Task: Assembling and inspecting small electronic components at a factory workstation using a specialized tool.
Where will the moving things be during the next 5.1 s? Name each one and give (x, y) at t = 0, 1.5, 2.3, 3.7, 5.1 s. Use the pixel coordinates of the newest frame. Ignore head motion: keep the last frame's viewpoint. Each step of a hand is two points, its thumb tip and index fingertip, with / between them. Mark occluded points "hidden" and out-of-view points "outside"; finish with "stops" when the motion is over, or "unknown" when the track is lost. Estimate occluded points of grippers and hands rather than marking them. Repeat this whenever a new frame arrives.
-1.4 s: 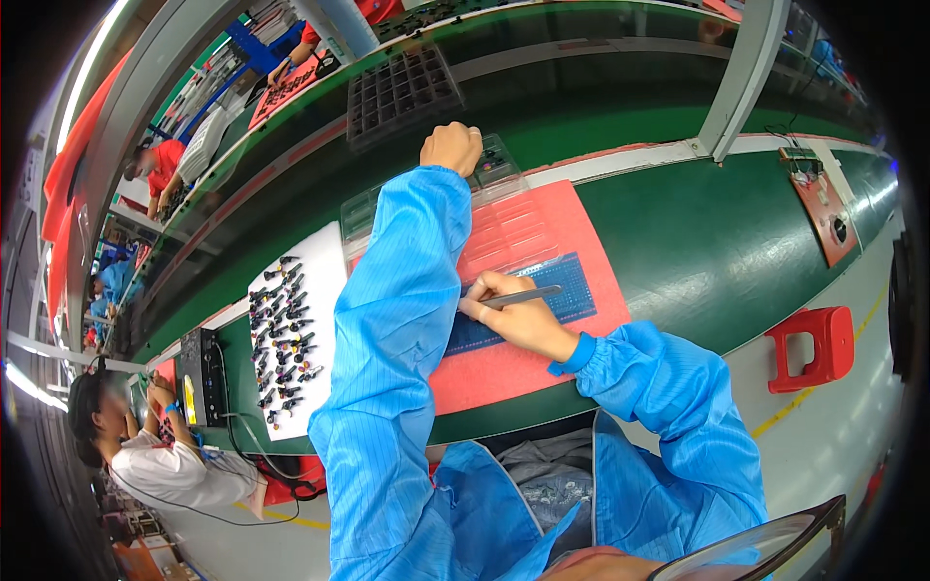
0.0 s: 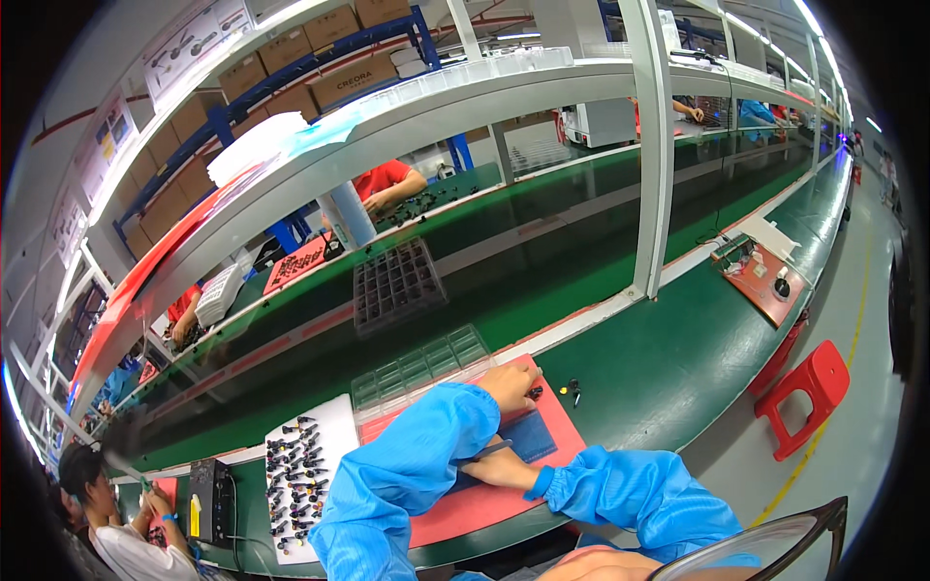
metal tweezers: (494, 447) (487, 443) (488, 449) (481, 458) (470, 460)
clear plastic compartment tray: (421, 372) (601, 391) outside (501, 69) (515, 67)
left hand: (539, 401)/(537, 379) (440, 419)/(432, 421) outside (483, 95)/(465, 56) (554, 42)/(521, 0)

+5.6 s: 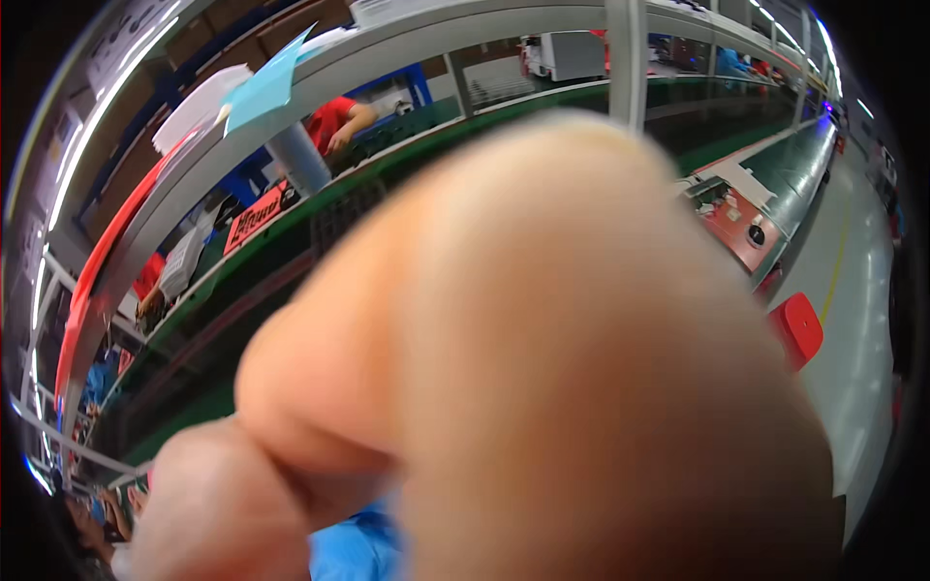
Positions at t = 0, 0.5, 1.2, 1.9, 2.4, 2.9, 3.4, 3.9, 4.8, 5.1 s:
metal tweezers: hidden hidden hidden (455, 394) (453, 401) (454, 400) (472, 404) (469, 396) (464, 380) (458, 364)
light blue sheet: (264, 87) (264, 87) (264, 87) (262, 18) (310, 30) (313, 37) (317, 44) (317, 44) hidden hidden
black earbud assembly: (540, 326) (540, 326) (540, 326) (540, 326) (540, 326) (540, 326) (540, 326) (492, 332) (409, 339) (426, 346)
left hand: outside (635, 149)/(654, 125) (714, 317)/(672, 237) (214, 47)/(212, 47) (336, 53)/(314, 60) (415, 192)/(400, 160) (503, 335)/(507, 324) (548, 322)/(534, 319) (418, 345)/(411, 344) (396, 365)/(389, 356)
right hand: (420, 414)/(427, 410) (407, 428)/(404, 412) (473, 535)/(442, 433) (422, 408)/(430, 404) (423, 414)/(431, 409) (422, 407)/(432, 404) (428, 417)/(416, 404) (435, 419)/(422, 402) (423, 395)/(431, 396) (424, 390)/(432, 392)

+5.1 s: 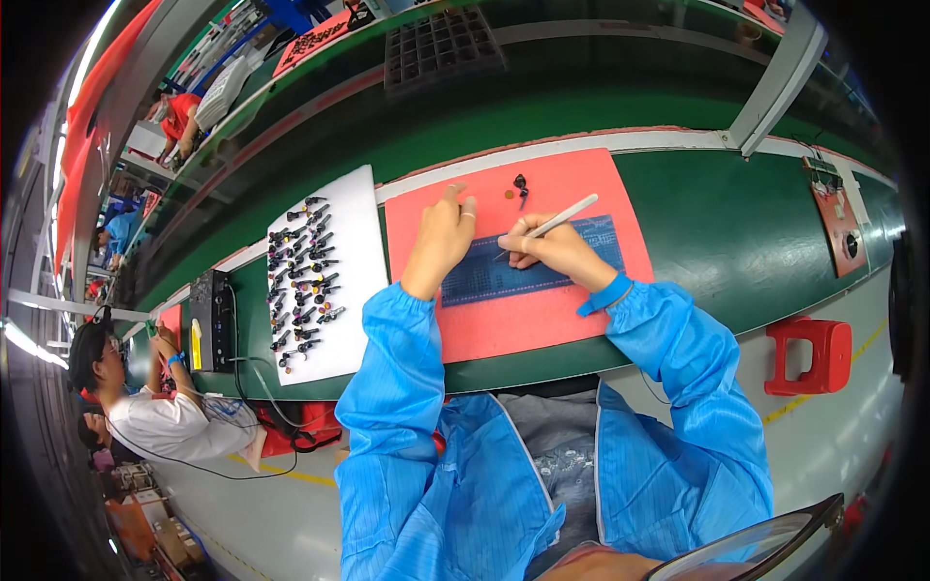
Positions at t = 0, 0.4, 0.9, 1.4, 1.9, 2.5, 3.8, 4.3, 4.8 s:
metal tweezers: (552, 222) (558, 230) (564, 235) (567, 239) (563, 234) (571, 241) (569, 245) stops
black earbud assembly: hidden (437, 212) (449, 232) (447, 235) (458, 238) (475, 243) hidden (478, 246) (479, 246)
left hand: (474, 204)/(466, 192) (449, 220)/(448, 196) (469, 235)/(464, 225) (466, 236)/(462, 222) (468, 244)/(469, 226) (481, 257)/(480, 234) unknown
right hand: (505, 241)/(512, 246) (510, 251)/(517, 253) (514, 256)/(526, 262) (514, 261)/(527, 264) (517, 250)/(526, 258) (533, 232)/(537, 239) (525, 240)/(531, 242) stops

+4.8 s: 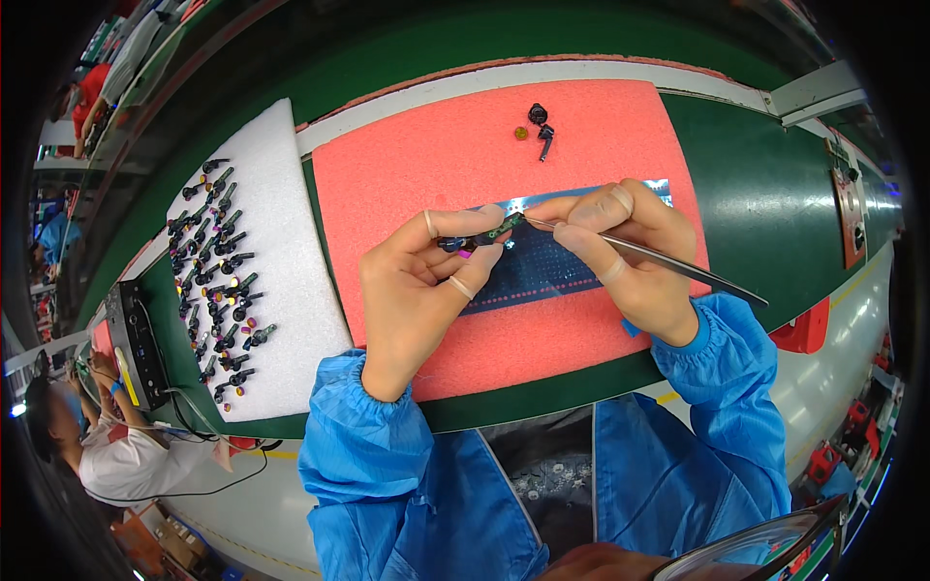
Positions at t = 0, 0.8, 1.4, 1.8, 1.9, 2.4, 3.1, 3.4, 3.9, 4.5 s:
metal tweezers: (650, 254) (622, 234) (615, 236) (613, 237) (613, 235) (655, 231) (642, 262) stops
black earbud assembly: (487, 234) (471, 217) (471, 215) (476, 220) (476, 219) (484, 217) (504, 231) stops
left hand: (493, 251)/(489, 213) (482, 235)/(475, 198) (474, 227)/(477, 190) (477, 232)/(479, 197) (483, 235)/(482, 200) (487, 240)/(482, 195) (511, 260)/(509, 215) (509, 262)/(506, 219) unknown
right hand: (569, 234)/(582, 234) (537, 248)/(552, 252) (531, 252)/(548, 256) (531, 254)/(547, 258) (531, 254)/(546, 257) (591, 203)/(593, 217) (571, 250)/(587, 249) (566, 250)/(580, 252) stops

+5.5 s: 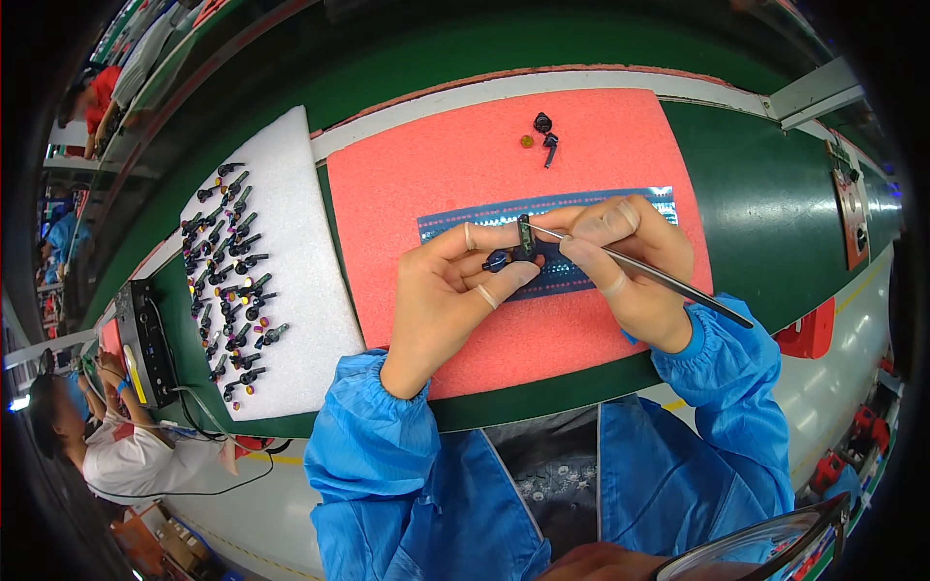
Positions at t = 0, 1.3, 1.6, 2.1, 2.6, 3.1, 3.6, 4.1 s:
metal tweezers: (645, 269) hidden (624, 221) (614, 220) (610, 221) (611, 215) (604, 213) (618, 214)
black earbud assembly: hidden (498, 218) (499, 216) (301, 332) (281, 354) stops
black earbud assembly: (548, 137) (548, 137) (548, 137) (548, 137) (548, 137) (548, 137) (555, 152) (444, 219)

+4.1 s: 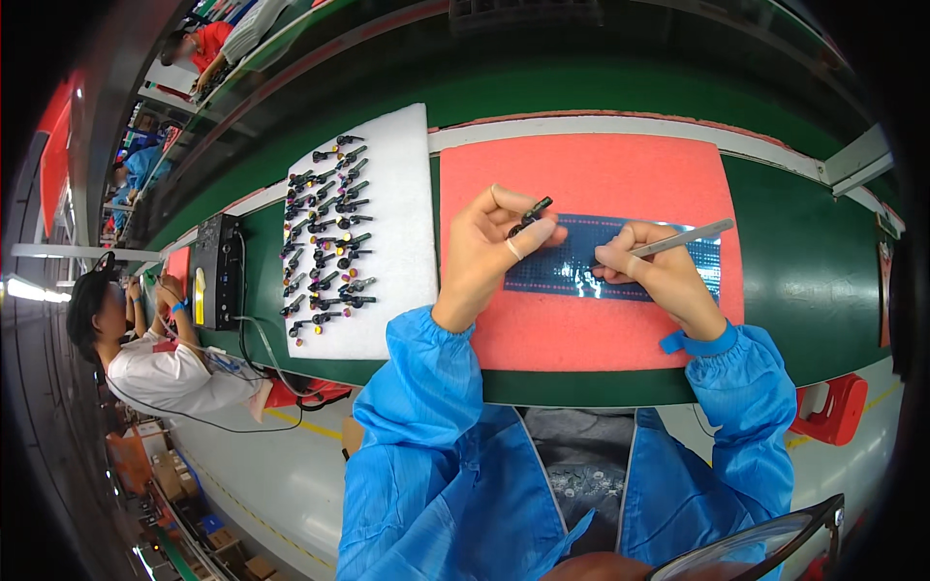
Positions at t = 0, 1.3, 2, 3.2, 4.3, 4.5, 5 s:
metal tweezers: (668, 243) (683, 266) (684, 266) (664, 259) (668, 269) (667, 269) (669, 278)
black earbud assembly: (532, 215) (564, 250) (564, 251) (560, 236) (572, 250) stops
left hand: (550, 228)/(544, 206) (569, 267)/(567, 241) (569, 267)/(567, 242) (561, 252)/(566, 214) (579, 269)/(574, 243) stops
right hand: (604, 252)/(610, 259) (625, 246)/(631, 250) (624, 245)/(629, 249) (598, 264)/(612, 269) (613, 257)/(622, 261) (614, 257)/(620, 260) (609, 264)/(618, 263)

